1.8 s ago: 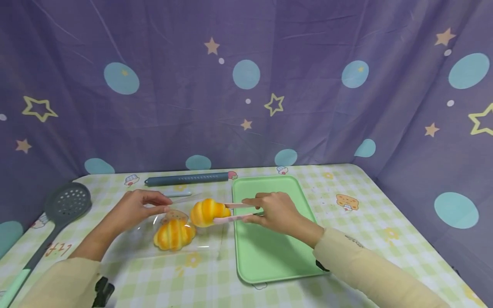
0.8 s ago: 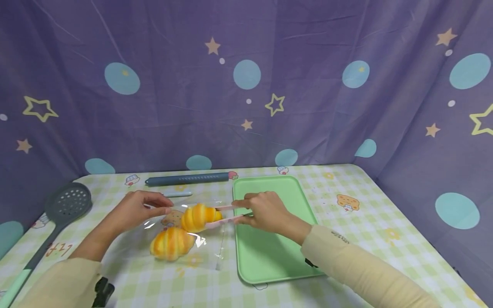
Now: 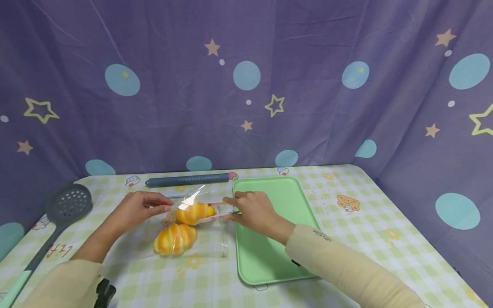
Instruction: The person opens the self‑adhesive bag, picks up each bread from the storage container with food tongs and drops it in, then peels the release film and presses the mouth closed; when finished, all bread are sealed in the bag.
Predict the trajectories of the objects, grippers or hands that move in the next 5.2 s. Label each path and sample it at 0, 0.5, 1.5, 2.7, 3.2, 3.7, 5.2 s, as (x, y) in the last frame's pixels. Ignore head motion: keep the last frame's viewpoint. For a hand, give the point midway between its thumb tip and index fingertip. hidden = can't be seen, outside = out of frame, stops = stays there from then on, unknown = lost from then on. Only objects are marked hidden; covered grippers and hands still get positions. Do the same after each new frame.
pink-tipped food tongs: (225, 209) (224, 210) (222, 210) (224, 209) (214, 209) (211, 210) (260, 206)
striped yellow croissant: (194, 212) (194, 214) (192, 212) (196, 214) (183, 214) (181, 215) (184, 218)
right hand: (219, 211) (219, 211) (216, 210) (219, 212) (209, 212) (205, 213) (250, 208)

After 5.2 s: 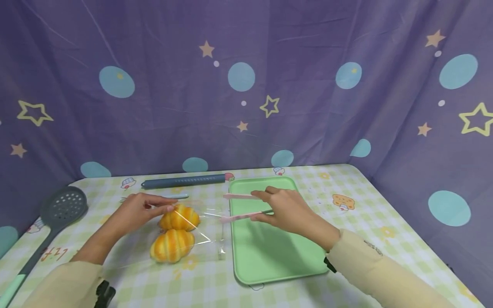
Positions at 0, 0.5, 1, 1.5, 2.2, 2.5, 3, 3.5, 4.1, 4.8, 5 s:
pink-tipped food tongs: (256, 206) (280, 196) (316, 193) (333, 202) (339, 214) (338, 215) stops
right hand: (245, 208) (271, 198) (304, 194) (327, 204) (330, 215) (329, 216) (329, 212) (326, 210) (308, 201) (270, 204) (259, 206)

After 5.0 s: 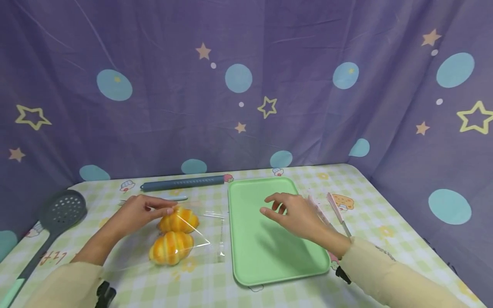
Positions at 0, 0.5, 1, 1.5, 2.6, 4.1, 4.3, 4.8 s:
striped yellow croissant: (172, 248) (172, 248) (172, 248) (172, 248) (172, 248) (182, 248) stops
clear self-adhesive plastic bag: (177, 237) (177, 237) (177, 237) (177, 238) (177, 237) (188, 235) (186, 235) (182, 234)
left hand: (170, 207) (171, 207) (171, 207) (171, 207) (184, 198) (202, 205) (200, 202) (190, 195)
right hand: (257, 207) (234, 219) (214, 233) (201, 242) (199, 262) (200, 257) (199, 251) (207, 240)

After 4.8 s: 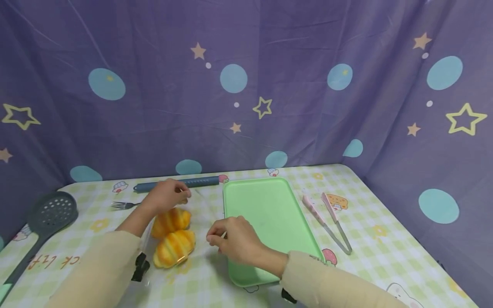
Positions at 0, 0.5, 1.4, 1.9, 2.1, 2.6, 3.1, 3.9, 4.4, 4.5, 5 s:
striped yellow croissant: (172, 222) (166, 218) (172, 209) (168, 216) (168, 217) (167, 218) (167, 219) stops
striped yellow croissant: (175, 248) (184, 240) (200, 211) (198, 215) (198, 216) (196, 218) (195, 217) stops
clear self-adhesive plastic bag: (176, 236) (178, 228) (186, 206) (183, 209) (184, 210) (183, 210) stops
left hand: (185, 196) (169, 185) (147, 179) (144, 186) (144, 186) (143, 186) (141, 188) (132, 193) (136, 193) (136, 194) (130, 195)
right hand: (203, 241) (205, 224) (214, 184) (215, 181) (214, 189) (213, 194) (212, 193) (214, 191) (213, 191) stops

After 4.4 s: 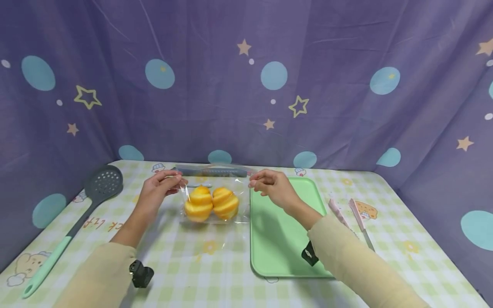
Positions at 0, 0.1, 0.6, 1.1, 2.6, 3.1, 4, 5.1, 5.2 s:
right hand: (244, 183) (245, 183) (243, 180) (244, 178) (204, 168) (178, 171) stops

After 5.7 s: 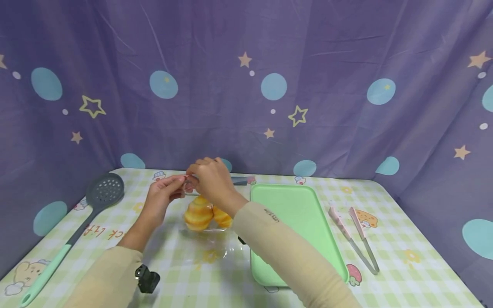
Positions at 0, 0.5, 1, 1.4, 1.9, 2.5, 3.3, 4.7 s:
thin translucent release film strip: hidden hidden hidden hidden (193, 174) (204, 171) (226, 171) (265, 170)
right hand: (184, 177) (187, 179) (187, 179) (187, 175) (188, 171) (206, 164) (230, 166) (288, 164)

